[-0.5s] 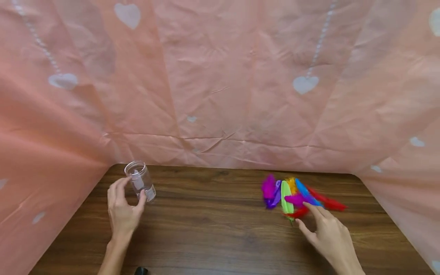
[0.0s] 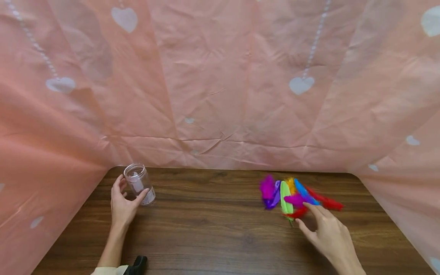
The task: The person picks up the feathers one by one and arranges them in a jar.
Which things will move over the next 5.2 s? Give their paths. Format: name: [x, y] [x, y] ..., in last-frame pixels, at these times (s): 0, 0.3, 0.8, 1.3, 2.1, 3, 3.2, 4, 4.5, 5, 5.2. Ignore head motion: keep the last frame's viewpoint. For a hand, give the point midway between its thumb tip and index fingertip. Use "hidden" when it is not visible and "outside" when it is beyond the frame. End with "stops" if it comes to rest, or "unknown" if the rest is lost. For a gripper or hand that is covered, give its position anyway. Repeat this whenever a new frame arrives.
clear plastic jar: [140, 184] [139, 185] [143, 188] [144, 189] [149, 194] [156, 195] [158, 196] [171, 200] [174, 202] [179, 204] [182, 205]
left hand: [138, 182] [144, 180] [148, 183] [150, 186] [154, 189] [162, 191] [163, 192] [176, 196] [180, 198] [186, 200] [189, 201]
right hand: [304, 212] [304, 211] [302, 210] [300, 207] [298, 196] [298, 196] [297, 196] stops

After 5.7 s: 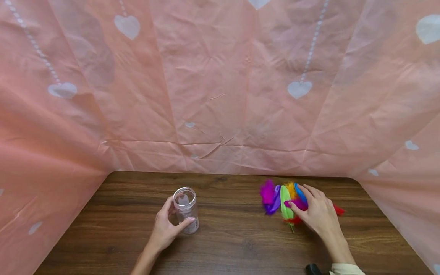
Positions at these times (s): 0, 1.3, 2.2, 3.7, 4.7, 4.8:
clear plastic jar: [186, 210] [194, 212] [195, 213] [206, 217] [219, 221] [219, 222]
left hand: [194, 206] [201, 210] [203, 211] [214, 216] [226, 221] [226, 221]
right hand: [297, 195] [298, 190] [298, 186] stops

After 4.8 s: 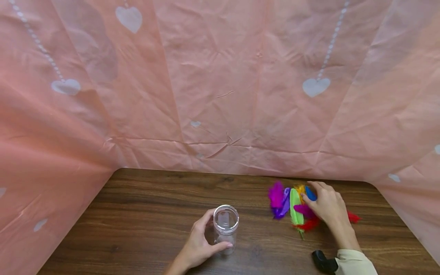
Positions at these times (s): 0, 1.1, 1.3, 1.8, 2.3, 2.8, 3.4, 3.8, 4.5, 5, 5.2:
clear plastic jar: [225, 228] [235, 234] [238, 234] [239, 235] stops
left hand: [233, 228] [243, 234] [245, 235] [247, 235] stops
right hand: [309, 190] [310, 192] [310, 191] [310, 191] [310, 191] [307, 190] [298, 189] stops

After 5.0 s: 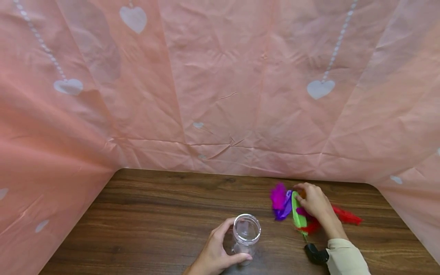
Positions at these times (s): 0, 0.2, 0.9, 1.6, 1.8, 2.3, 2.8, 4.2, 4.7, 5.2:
lime green feather: [298, 211] [298, 211] [301, 212] [305, 207] [306, 207] [306, 206] [307, 206] [306, 203] [307, 203] [303, 204]
right hand: [298, 193] [299, 193] [305, 190] [317, 183] [319, 183] [317, 182] [319, 181] [320, 179] stops

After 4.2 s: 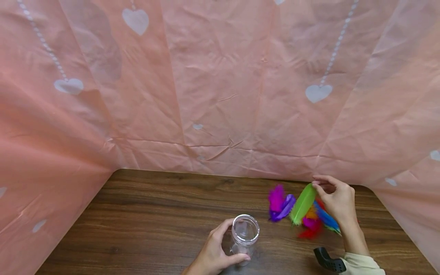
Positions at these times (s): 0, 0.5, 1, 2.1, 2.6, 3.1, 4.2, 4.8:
lime green feather: [303, 204] [305, 204] [300, 205] [296, 195] [291, 194] [275, 202] [254, 216] [245, 234]
right hand: [317, 181] [321, 180] [318, 180] [326, 169] [321, 166] [302, 170] [271, 186] [282, 182]

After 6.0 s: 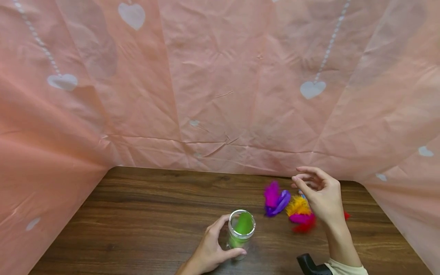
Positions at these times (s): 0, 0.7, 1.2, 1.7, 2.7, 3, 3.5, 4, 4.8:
right hand: [298, 174] [300, 173] [301, 172] [299, 171] [299, 177] [297, 179] [294, 184] [293, 185] [291, 190]

